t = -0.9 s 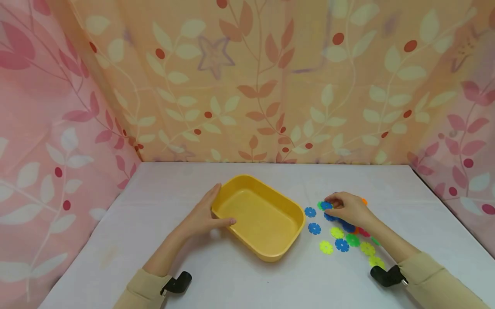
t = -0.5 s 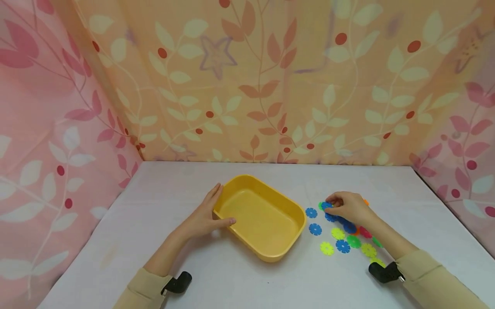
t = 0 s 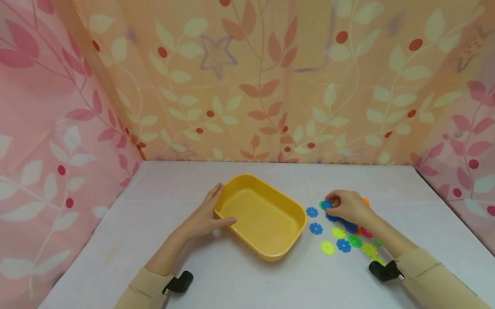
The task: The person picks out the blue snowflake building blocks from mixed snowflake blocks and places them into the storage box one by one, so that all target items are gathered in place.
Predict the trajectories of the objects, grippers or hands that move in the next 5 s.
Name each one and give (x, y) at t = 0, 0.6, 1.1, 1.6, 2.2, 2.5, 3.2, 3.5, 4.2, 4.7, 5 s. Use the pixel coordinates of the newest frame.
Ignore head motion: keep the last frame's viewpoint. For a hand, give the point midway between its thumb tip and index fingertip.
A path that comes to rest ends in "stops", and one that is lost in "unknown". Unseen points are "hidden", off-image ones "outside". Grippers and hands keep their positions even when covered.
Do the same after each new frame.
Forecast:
blue snowflake block: (327, 205) (324, 205) (322, 206) (323, 206) (323, 206) (316, 197) (233, 191) (230, 208) (226, 211) stops
right hand: (326, 207) (327, 206) (325, 207) (326, 208) (326, 207) (319, 199) (236, 193) (233, 208) (227, 211) (229, 203) (249, 179)

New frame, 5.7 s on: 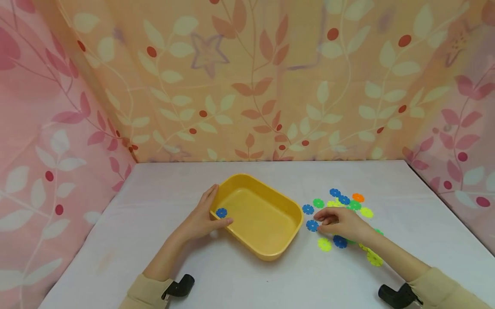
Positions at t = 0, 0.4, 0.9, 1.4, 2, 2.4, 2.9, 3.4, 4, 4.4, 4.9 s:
blue snowflake block: (312, 226) (312, 226) (313, 226) (313, 224) (287, 193) (237, 182) (230, 200) (230, 205) stops
right hand: (315, 224) (315, 228) (316, 229) (317, 226) (291, 195) (240, 184) (233, 201) (232, 206) (231, 204) (241, 180) (304, 189)

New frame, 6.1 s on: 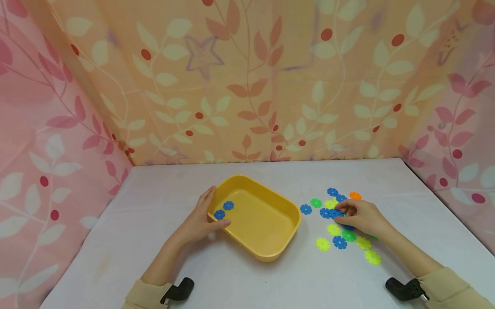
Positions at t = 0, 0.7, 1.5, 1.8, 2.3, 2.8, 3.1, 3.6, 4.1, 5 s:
blue snowflake block: (336, 214) (335, 214) (335, 214) (336, 213) (324, 206) (260, 184) (231, 178) (233, 196) (239, 202) (237, 198)
right hand: (335, 217) (336, 217) (334, 216) (333, 216) (325, 209) (261, 187) (232, 181) (234, 200) (239, 203) (238, 202)

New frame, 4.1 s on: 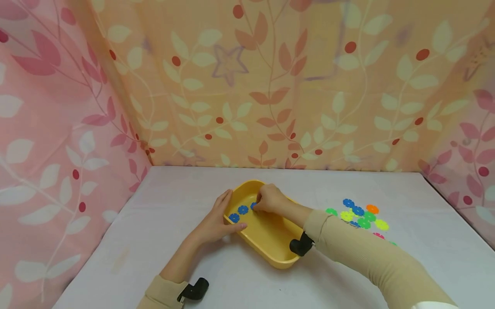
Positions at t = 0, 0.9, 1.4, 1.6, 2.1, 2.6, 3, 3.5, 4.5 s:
blue snowflake block: (364, 238) (364, 238) (364, 238) (364, 238) (364, 238) (363, 237) (362, 235) (362, 236) (336, 217)
right hand: (255, 207) (253, 205) (274, 179) (309, 194) (364, 234) (365, 240) (364, 240) (363, 240) (338, 219)

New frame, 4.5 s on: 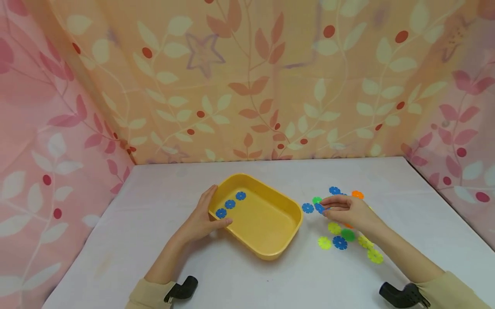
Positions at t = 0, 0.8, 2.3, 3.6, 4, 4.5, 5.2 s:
blue snowflake block: (319, 208) (236, 219) (232, 223) stops
blue snowflake block: (339, 213) (339, 213) (339, 213) (339, 213) (337, 214) (336, 214) (297, 192)
right hand: (322, 209) (238, 219) (242, 196) (341, 216) (340, 217) (340, 217) (301, 194)

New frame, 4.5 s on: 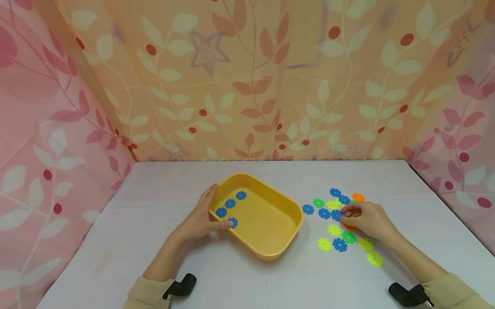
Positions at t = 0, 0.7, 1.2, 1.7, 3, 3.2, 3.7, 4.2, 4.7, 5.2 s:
blue snowflake block: (336, 215) (299, 193) (246, 208) (241, 216) stops
right hand: (341, 219) (302, 195) (249, 209) (243, 217) (296, 192) (318, 202) (330, 216) stops

